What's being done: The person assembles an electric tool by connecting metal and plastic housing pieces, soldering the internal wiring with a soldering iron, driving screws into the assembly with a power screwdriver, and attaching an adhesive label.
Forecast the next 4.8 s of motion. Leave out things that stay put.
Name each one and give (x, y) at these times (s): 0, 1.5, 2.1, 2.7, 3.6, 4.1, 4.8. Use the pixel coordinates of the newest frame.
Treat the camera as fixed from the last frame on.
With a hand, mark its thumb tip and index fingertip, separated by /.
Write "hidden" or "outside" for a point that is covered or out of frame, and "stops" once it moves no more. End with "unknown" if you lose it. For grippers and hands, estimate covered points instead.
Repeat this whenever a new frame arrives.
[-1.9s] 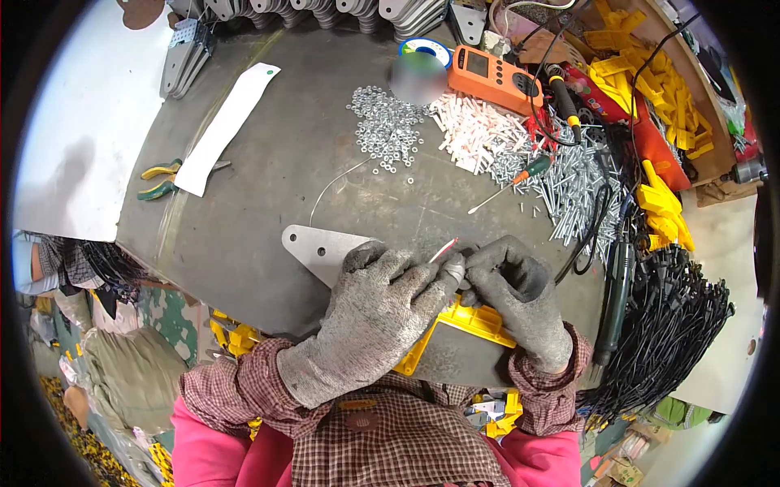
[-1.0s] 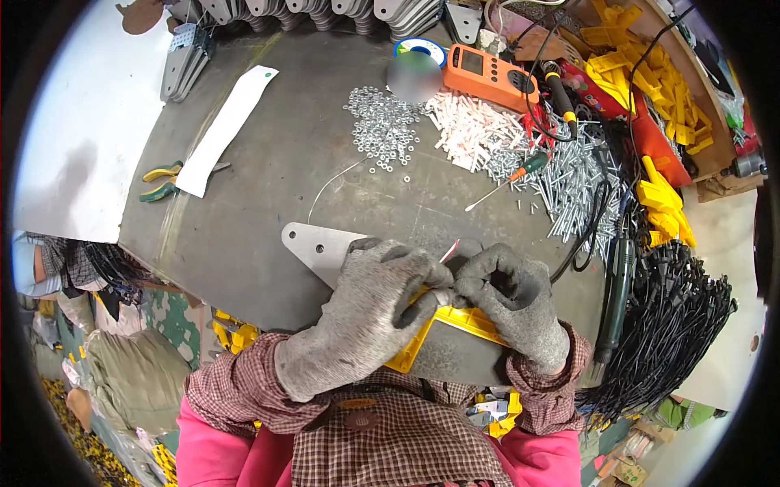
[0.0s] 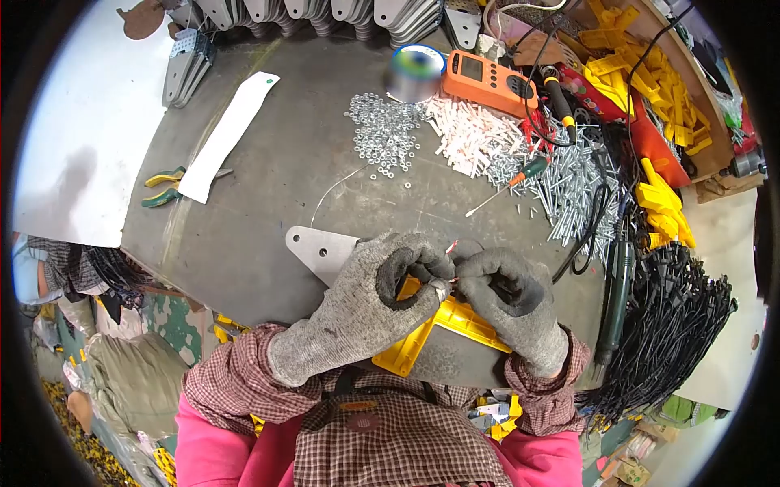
tool body with metal plate and yellow housing half: (414, 292) (389, 253) (408, 299) stops
black and yellow soldering iron: (558, 99) (558, 99) (558, 99) (562, 93) (531, 176) (531, 171) (557, 181)
piece of solder wire: (328, 191) (328, 191) (328, 191) (377, 221) (441, 242) (445, 238) (433, 268)
left hand: (441, 291)/(441, 276) (429, 298)/(456, 270) (375, 253)/(386, 229) (358, 217)/(380, 178) (425, 239)/(436, 230) (430, 238)/(442, 234) (415, 258)/(443, 229)
right hand: (465, 286)/(464, 275) (455, 304)/(458, 283) (460, 286)/(461, 284) (562, 123)/(566, 91) (535, 165)/(536, 150) (538, 152)/(538, 144) (580, 144)/(559, 148)

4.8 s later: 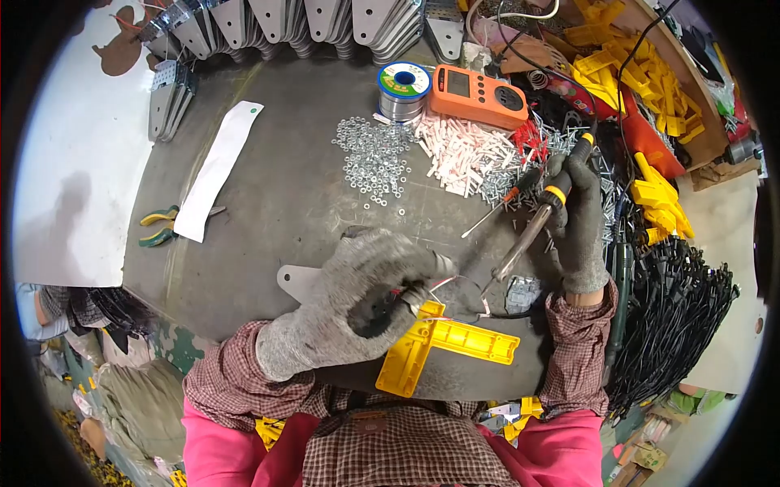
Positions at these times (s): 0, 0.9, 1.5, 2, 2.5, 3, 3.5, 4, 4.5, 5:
tool body with metal plate and yellow housing half: (414, 331) (414, 331) (414, 331) (414, 331) (431, 340) (433, 313) (449, 329) (443, 310) (437, 337) (440, 337)
black and yellow soldering iron: (552, 196) (527, 210) (602, 135) (547, 105) stops
piece of solder wire: (433, 296) (453, 307) (368, 250) (304, 204) stops
left hand: (413, 295)/(439, 267) (430, 321)/(463, 286) (320, 239)/(335, 226) (508, 310)/(501, 290) (431, 324)/(434, 299) (405, 347)/(429, 326) (419, 342)/(459, 303) (417, 348)/(451, 328) (416, 340)/(450, 293) (418, 338)/(446, 301)
right hand: (574, 158)/(552, 164) (544, 171)/(527, 184) (622, 152)/(622, 136) (559, 258)/(556, 235) (484, 316)/(475, 307) (475, 267)/(473, 263) (473, 271)/(472, 266) (469, 279)/(470, 264) (469, 295)/(459, 285) (461, 313)/(448, 290)

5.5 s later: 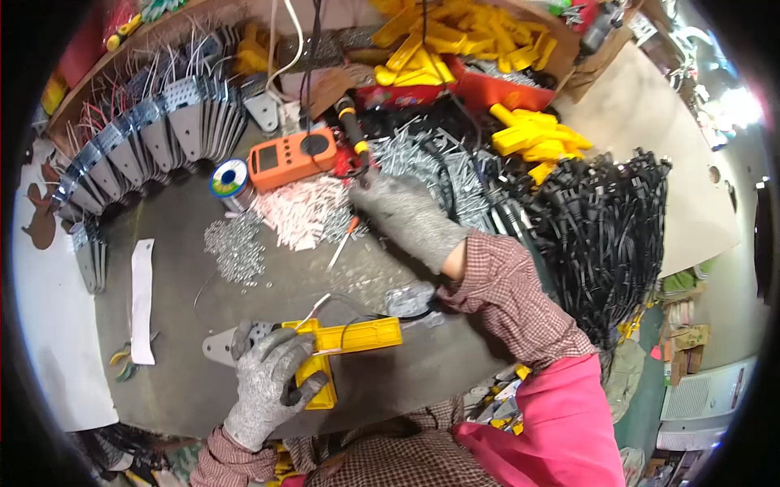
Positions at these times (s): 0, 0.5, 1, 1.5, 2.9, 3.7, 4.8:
tool body with metal plate and yellow housing half: (299, 331) (300, 334) (296, 332) (329, 385) (298, 338) (303, 342) (303, 342)
green and orange screwdriver: (352, 226) (421, 278) (375, 322) hidden (362, 226) stops
black power cord: (420, 314) (420, 314) (420, 314) (420, 314) (440, 239) (437, 240) (447, 241)
left hand: (320, 384)/(309, 352) (336, 386)/(321, 359) (336, 389)/(326, 357) (383, 296)/(376, 209) (330, 383)/(325, 361) (349, 406)/(338, 372) (357, 399)/(340, 371)
right hand: (376, 207)/(365, 199) (363, 321)/(367, 315) (326, 345)/(323, 328) (330, 340)/(297, 308) (408, 321)/(396, 305) (348, 343)/(318, 333) (451, 84)/(460, 66)

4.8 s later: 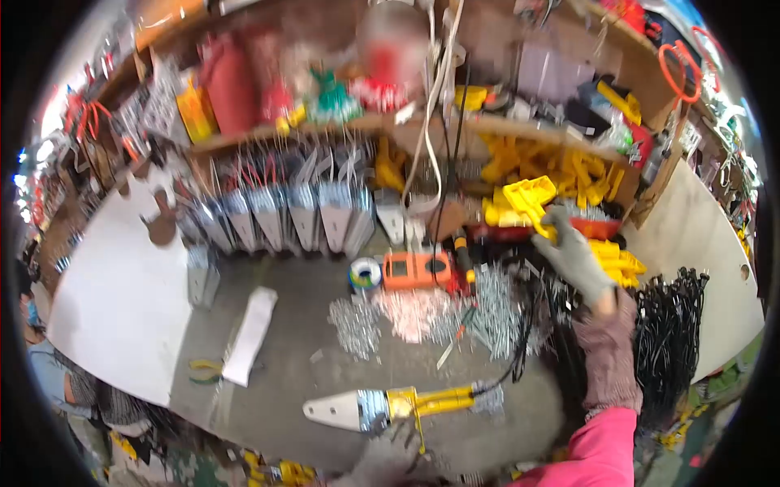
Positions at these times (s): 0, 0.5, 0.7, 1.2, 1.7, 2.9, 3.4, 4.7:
tool body with metal plate and yellow housing half: (392, 405) (393, 405) (392, 405) (390, 403) (394, 402) (325, 411) hidden (380, 416)
yellow plastic housing cover: (531, 201) (557, 324) (599, 370) (477, 417) (530, 388) (415, 413) (418, 408) (418, 408)
left hand: (420, 455)/(415, 431) (420, 458)/(413, 434) (421, 456)/(413, 433) (439, 441)/(433, 404) (438, 434)/(436, 400) (411, 458)/(412, 399) (434, 337)/(431, 320) (382, 465)/(403, 451)
right hand: (538, 238)/(545, 221) (574, 355)/(579, 341) (548, 367)/(553, 352) (486, 408)/(477, 388) (474, 381)/(474, 374) (443, 384)/(450, 382) (450, 332)/(453, 325) (425, 454)/(422, 445)

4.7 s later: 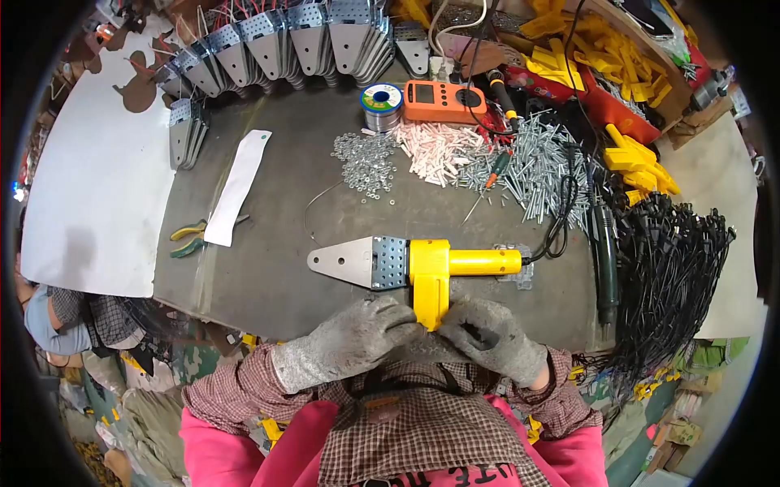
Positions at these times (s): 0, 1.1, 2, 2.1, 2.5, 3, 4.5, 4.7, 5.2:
tool body with metal plate and yellow housing half: (395, 263) (395, 263) (396, 244) (398, 242) (412, 264) (380, 244) (415, 275) (420, 284) (420, 284)
yellow plastic housing cover: (439, 270) (439, 270) (474, 269) (475, 267) (442, 269) (441, 287) (441, 273) stops
left hand: (391, 348)/(419, 328) (468, 167)/(466, 159) (484, 279)/(498, 257) (487, 275)/(500, 253) (489, 302)/(496, 291) (498, 251)/(504, 241) (423, 258)/(439, 239) (440, 259)/(456, 231) (534, 188)/(545, 179)
right hand: (447, 335)/(444, 322) (487, 160)/(489, 151) (503, 283)/(513, 273) (503, 284)/(512, 273) (523, 273)/(520, 265) (506, 283)/(513, 271) (496, 283)/(504, 252) (564, 231)/(567, 214) (585, 168)/(595, 149)

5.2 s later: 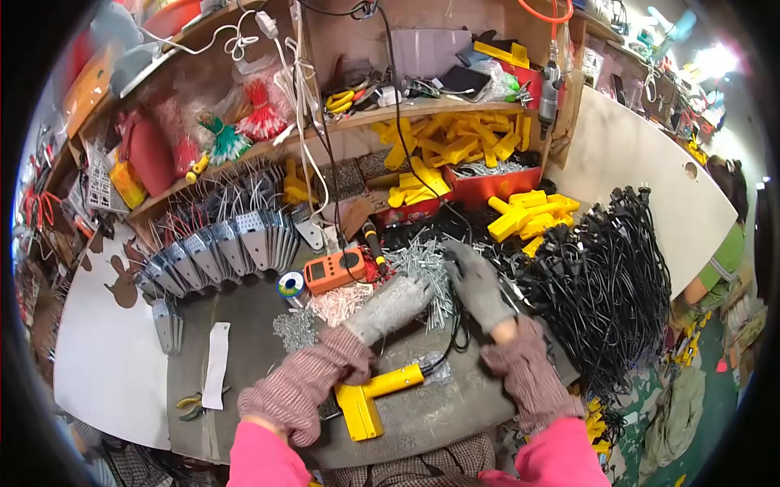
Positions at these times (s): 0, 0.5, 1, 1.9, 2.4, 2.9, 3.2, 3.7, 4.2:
tool body with metal plate and yellow housing half: (329, 409) (329, 409) (329, 409) (299, 396) (283, 388) (289, 392) (307, 388) (315, 386) (316, 386)
yellow plastic housing cover: (366, 399) (366, 399) (366, 399) (360, 412) (362, 412) (379, 383) (403, 377) (413, 368) (412, 372)
dark green power screwdriver: (536, 323) (536, 323) (536, 323) (536, 323) (536, 323) (537, 298) (507, 287) (515, 343) (499, 321)
left hand: (418, 305)/(424, 294) (402, 348)/(400, 342) (410, 346)/(415, 335) (363, 384)/(384, 360) (362, 382)/(366, 370) (367, 395)/(370, 370) (398, 389)/(400, 359) (390, 392)/(395, 365) (395, 390)/(392, 366)
right hand: (449, 268)/(450, 248) (444, 391)/(445, 381) (439, 391)/(433, 381) (385, 403)/(376, 392) (379, 406)/(364, 395) (513, 330)/(527, 297) (457, 324)/(420, 287) (432, 390)/(386, 358) (421, 358)/(394, 319)

